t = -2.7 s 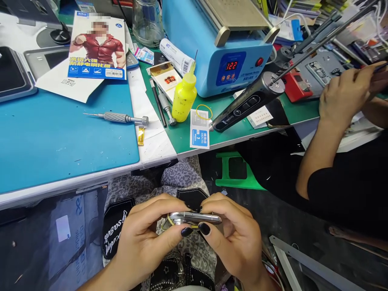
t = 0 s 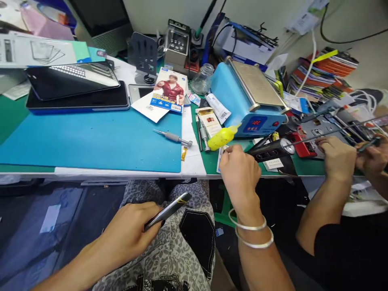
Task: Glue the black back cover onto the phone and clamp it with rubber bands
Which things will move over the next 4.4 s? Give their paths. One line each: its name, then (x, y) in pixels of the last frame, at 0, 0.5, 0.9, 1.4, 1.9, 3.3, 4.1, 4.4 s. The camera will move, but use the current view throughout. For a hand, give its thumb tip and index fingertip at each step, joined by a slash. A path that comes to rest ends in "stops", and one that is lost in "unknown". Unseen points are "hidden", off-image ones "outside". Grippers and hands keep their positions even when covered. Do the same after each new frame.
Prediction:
silver smartphone: (167, 212) (177, 212) (186, 212) (181, 218) (178, 225) (170, 234) (180, 251) (179, 250)
yellow rubber band: hidden (219, 215) (232, 237) (197, 221) (184, 223) hidden (188, 244) (188, 241)
left hand: (158, 218)/(154, 230) (167, 221)/(162, 231) (177, 217)/(172, 227) (174, 218)/(176, 220) (180, 225)/(183, 226) (170, 223)/(171, 216) (189, 250)/(186, 242) (187, 251)/(182, 246)
right hand: (230, 155)/(227, 156) (230, 220)/(227, 226) (238, 236)/(221, 240) (187, 229)/(195, 213) (180, 230)/(184, 221) unknown

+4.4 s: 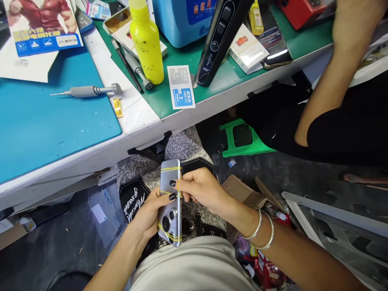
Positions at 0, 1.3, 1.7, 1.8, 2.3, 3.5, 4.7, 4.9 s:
silver smartphone: (170, 201) hidden (217, 156) (217, 164) (224, 192) (182, 199) (191, 202) (190, 200)
yellow rubber band: (169, 192) (188, 180) (209, 191) (212, 193) (233, 204) (183, 198) stops
right hand: (174, 185)/(184, 197) (182, 190)/(177, 174) (236, 152)/(224, 160) (236, 156)/(226, 166) (241, 180)/(232, 185) (209, 202)/(202, 207) (205, 204)/(203, 200) (206, 197)/(202, 198)

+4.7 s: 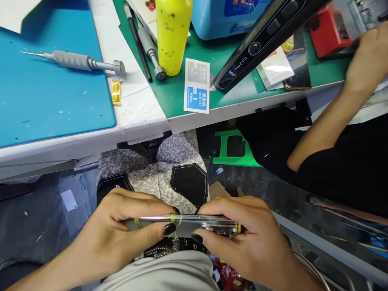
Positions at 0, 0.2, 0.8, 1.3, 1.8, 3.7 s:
silver smartphone: (185, 223) (185, 221) (176, 214) (184, 213) (181, 213) (184, 180)
yellow rubber band: (176, 220) (178, 218) (166, 214) hidden hidden hidden
left hand: (170, 228)/(182, 230) (173, 227)/(184, 228) (160, 218)/(166, 216) (195, 217)/(200, 214) (188, 216)/(192, 220) (185, 184)/(182, 188)
right hand: (200, 227)/(200, 224) (204, 221)/(199, 221) (210, 215)/(205, 209) (205, 217)/(198, 218) (219, 219)/(207, 212) (196, 185)/(195, 169)

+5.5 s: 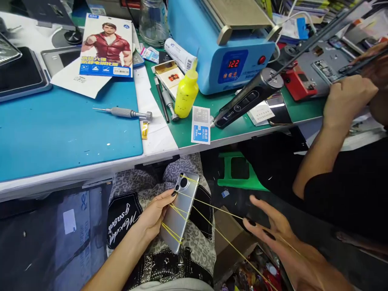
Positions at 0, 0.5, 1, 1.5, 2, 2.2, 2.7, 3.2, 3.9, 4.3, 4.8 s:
silver smartphone: (179, 212) (205, 242) (229, 182) (231, 211) (245, 243) (216, 209) (219, 209) (227, 215) (217, 207) (210, 216) (215, 213)
yellow rubber band: (177, 211) hidden hidden hidden hidden (214, 217) hidden hidden hidden hidden (212, 217)
yellow rubber band: (215, 212) (222, 224) (235, 211) (229, 207) (223, 203) (221, 202) (219, 205) (227, 214) (216, 209) (213, 206) (218, 200)
left hand: (180, 196)/(180, 190) (201, 237)/(213, 247) (233, 185)/(233, 191) (243, 232)/(244, 228) (228, 242)/(243, 234) (216, 199)/(210, 187) (218, 221)/(227, 198) (218, 224)/(226, 215) (208, 217)/(212, 213) (207, 212)/(207, 211) (200, 194)/(198, 180)
right hand: (306, 282)/(261, 230) (209, 245)/(197, 200) (221, 206)/(221, 191) (261, 210)/(244, 222) (247, 209)/(227, 220) (239, 222)/(214, 203) (223, 213)/(209, 200) (231, 210)/(212, 206) unknown

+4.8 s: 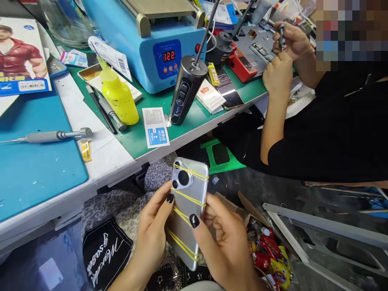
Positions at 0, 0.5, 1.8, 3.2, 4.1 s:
silver smartphone: (187, 212) (185, 217) (195, 202) (192, 224) (196, 228)
left hand: (172, 197)/(170, 183) (184, 195)/(186, 183) (171, 210)/(174, 180) (190, 240)/(189, 218) (193, 234)/(197, 225)
right hand: (190, 220)/(184, 198) (188, 222)/(190, 192) (209, 218)/(198, 201) (205, 227)/(198, 222) (206, 225)/(205, 228)

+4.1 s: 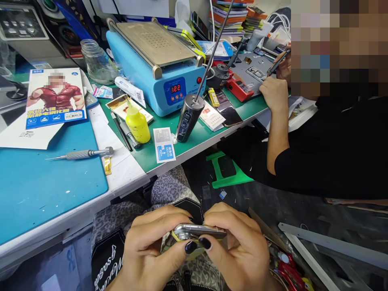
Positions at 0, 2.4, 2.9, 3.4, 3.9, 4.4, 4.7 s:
silver smartphone: (197, 236) hidden (168, 218) (170, 217) (168, 269) (156, 282) (149, 279)
yellow rubber band: hidden hidden (167, 229) (162, 251) (157, 279) (143, 284) (128, 280)
yellow rubber band: hidden hidden (170, 218) (167, 243) (162, 275) (152, 287) (137, 289)
yellow rubber band: hidden hidden (241, 205) (244, 251) (205, 224) (182, 236) (188, 250)
right hand: (206, 234)/(205, 236) (252, 52)/(249, 57) (233, 205)/(218, 209) outside/(211, 236) (188, 254)/(175, 217) (162, 272)/(151, 247) (162, 287)/(169, 261)

